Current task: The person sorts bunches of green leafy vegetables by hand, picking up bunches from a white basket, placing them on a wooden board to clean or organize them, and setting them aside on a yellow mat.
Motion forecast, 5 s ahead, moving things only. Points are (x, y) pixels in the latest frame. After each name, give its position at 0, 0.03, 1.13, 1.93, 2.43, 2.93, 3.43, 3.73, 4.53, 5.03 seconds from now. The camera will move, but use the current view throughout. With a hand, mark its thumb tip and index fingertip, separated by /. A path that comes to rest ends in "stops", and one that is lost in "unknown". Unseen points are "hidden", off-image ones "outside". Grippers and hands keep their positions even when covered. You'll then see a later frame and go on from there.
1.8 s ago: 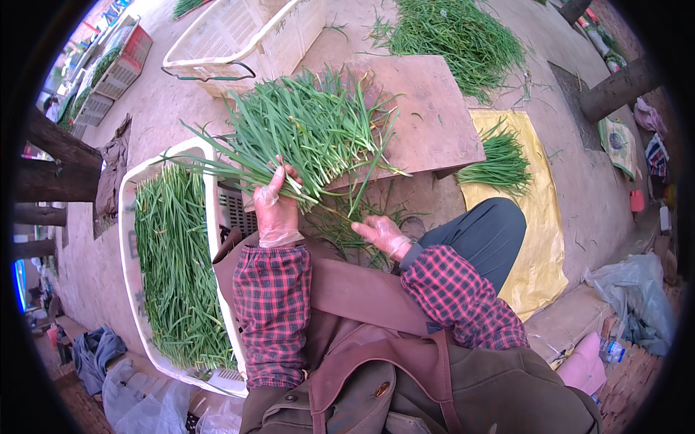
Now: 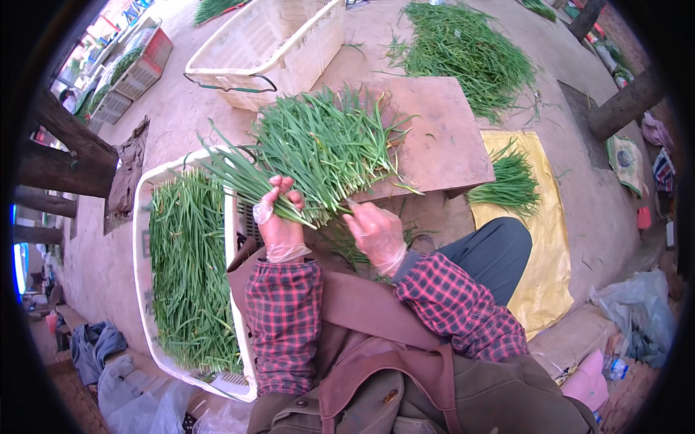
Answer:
bunch of green chives: (254, 184) (253, 185) (298, 175) (283, 167) (274, 167) (283, 170) (263, 181) (260, 177) (293, 170) (287, 162)
left hand: (274, 188)/(276, 180) (274, 189)/(276, 180) (322, 188)/(323, 201) (311, 186)/(319, 185) (304, 183)/(308, 181) (311, 184)/(315, 174) (288, 192)/(290, 174) (286, 183)/(293, 172) (320, 187)/(333, 188) (316, 189)/(319, 181)
right hand: (346, 219)/(354, 209) (339, 217)/(347, 208) (332, 208)/(334, 208) (375, 233)/(376, 237) (357, 232)/(357, 233) (333, 213)/(333, 212) (339, 195)/(351, 202) (393, 144)/(388, 160) (339, 213)/(345, 218) (340, 191)/(340, 181)

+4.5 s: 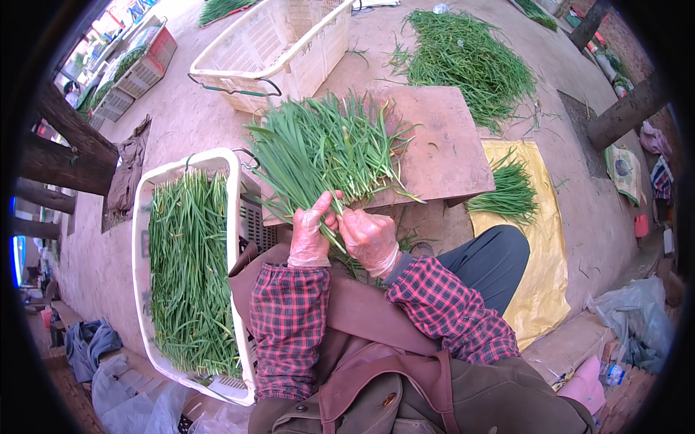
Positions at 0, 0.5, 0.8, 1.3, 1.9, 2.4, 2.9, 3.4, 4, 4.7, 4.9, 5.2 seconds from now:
bunch of green chives: (298, 176) (292, 168) (273, 173) (261, 182) (294, 176) (274, 179) (264, 188) (267, 190) (264, 184) (280, 178) (265, 178) (271, 189)
left hand: (324, 193)/(337, 195) (320, 196)/(323, 187) (297, 188)/(308, 179) (294, 190)/(298, 187) (323, 193)/(326, 187) (310, 192)/(311, 191) (295, 196)/(300, 192) (298, 197)/(303, 194) (299, 192)/(302, 189) (314, 191)/(316, 187) (300, 187)/(300, 181) (300, 193)/(304, 188)
right hand: (342, 220)/(348, 225) (345, 198)/(344, 189) (363, 200)/(365, 197) (350, 197)/(351, 207) (363, 202)/(366, 200) (388, 186)/(380, 186) (380, 210)/(379, 209) (344, 194)/(347, 201) (440, 129)/(432, 141) (379, 169)/(376, 180) (431, 104)/(434, 106) (351, 190)/(357, 174)

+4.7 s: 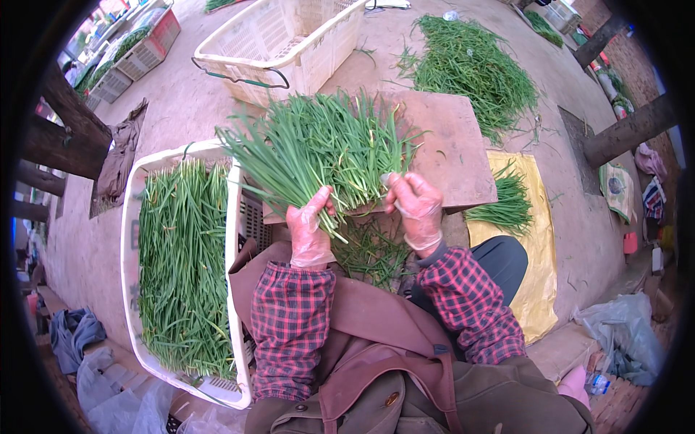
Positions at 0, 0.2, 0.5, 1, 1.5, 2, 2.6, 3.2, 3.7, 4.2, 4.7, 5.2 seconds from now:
bunch of green chives: (289, 174) (273, 172) (277, 185) (277, 178) (269, 179) (272, 177) stops
left hand: (324, 190)/(325, 186) (310, 185)/(309, 178) (307, 191)/(311, 186) (310, 190)/(304, 174) stops
right hand: (395, 174)/(391, 184) (450, 113)/(452, 115) (360, 192)/(367, 176) (410, 158)/(404, 156) (411, 169)/(424, 152) (363, 182)/(367, 180) (466, 81)/(462, 75) (375, 158)/(380, 163) (449, 111)/(439, 109) (451, 109)/(459, 103) (368, 184)/(371, 191) (361, 189)/(372, 196)

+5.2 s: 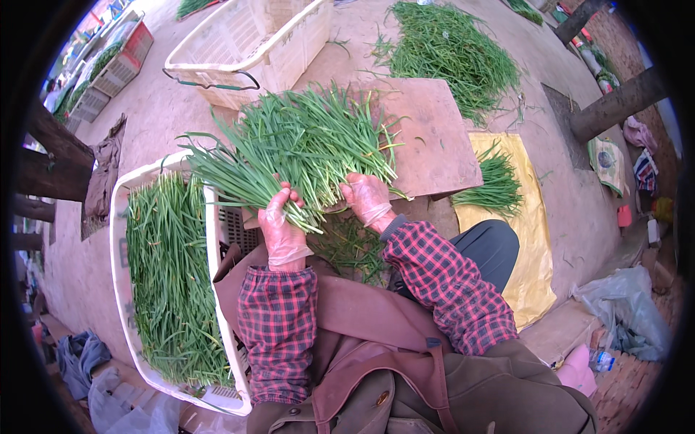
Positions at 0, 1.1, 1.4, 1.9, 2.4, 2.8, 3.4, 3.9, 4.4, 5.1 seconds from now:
bunch of green chives: (248, 180) (273, 168) (274, 173) (267, 172) (272, 170) (275, 169) (283, 172) (282, 172) (284, 175) (270, 175)
left hand: (285, 190)/(276, 174) (311, 187)/(306, 175) (315, 187)/(314, 184) (300, 187)/(294, 172) (303, 192)/(305, 182) (308, 187)/(310, 182) (320, 193)/(321, 190) (320, 194)/(319, 190) (324, 195)/(321, 191) (306, 186)/(304, 183)
right hand: (339, 185)/(351, 191) (346, 188)/(354, 191) (336, 199)/(337, 194) (429, 100)/(433, 94) (391, 163)/(393, 168) (373, 174)/(374, 172) (350, 192)/(352, 186) (358, 187)/(360, 184) (362, 184)/(370, 171) (388, 180)/(377, 181)

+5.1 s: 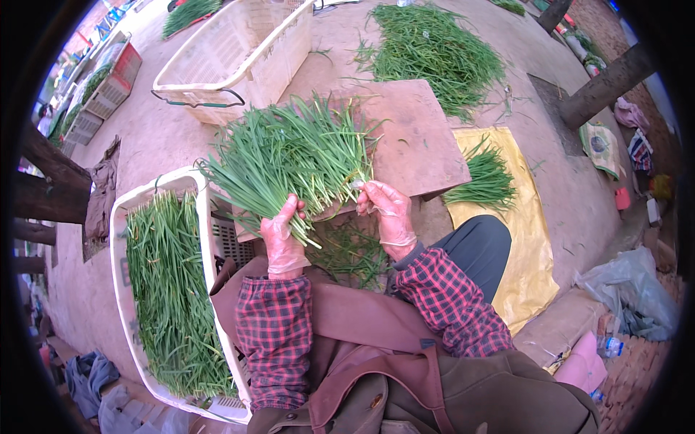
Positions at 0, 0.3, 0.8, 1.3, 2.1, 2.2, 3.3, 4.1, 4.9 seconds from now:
left hand: (292, 196)/(291, 193) (291, 197)/(290, 192) (288, 196)/(286, 190) (288, 196)/(288, 190) (305, 199)/(305, 195) (306, 199)/(306, 195) (292, 201)/(293, 200) (285, 199)/(289, 197) (288, 196)/(287, 193)
right hand: (371, 185)/(360, 186) (386, 165)/(371, 164) (376, 139)/(389, 141) (375, 150)/(374, 150) (324, 219)/(328, 216) (323, 219)/(327, 216) (324, 230)/(336, 211) (412, 53)/(430, 41) (354, 165)/(354, 167)

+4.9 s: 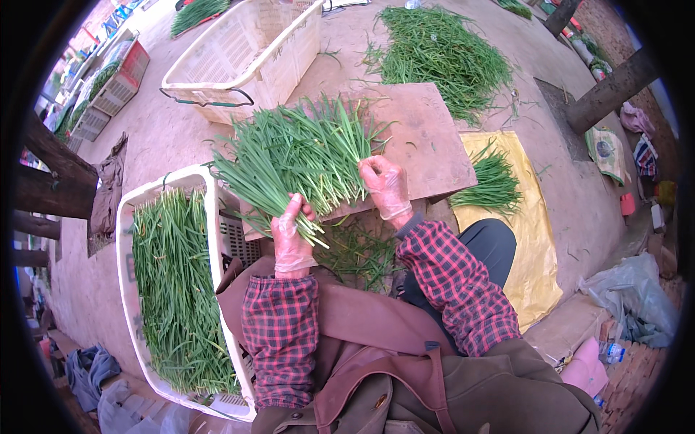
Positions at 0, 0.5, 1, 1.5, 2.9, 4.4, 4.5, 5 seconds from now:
bunch of green chives: (264, 187) (277, 182) (280, 176) (273, 185) (280, 185) (261, 184) stops
left hand: (296, 196)/(295, 193) (314, 197)/(312, 192) (321, 202)/(311, 195) (308, 199)/(305, 195) (318, 202)/(317, 194) (297, 198)/(295, 188) stops
right hand: (361, 167)/(361, 168) (329, 211)/(330, 212) (321, 168)/(323, 153) (337, 184)/(328, 186) (327, 218)/(334, 221) (398, 93)/(399, 99) (406, 93)/(412, 97) (381, 150)/(382, 151)

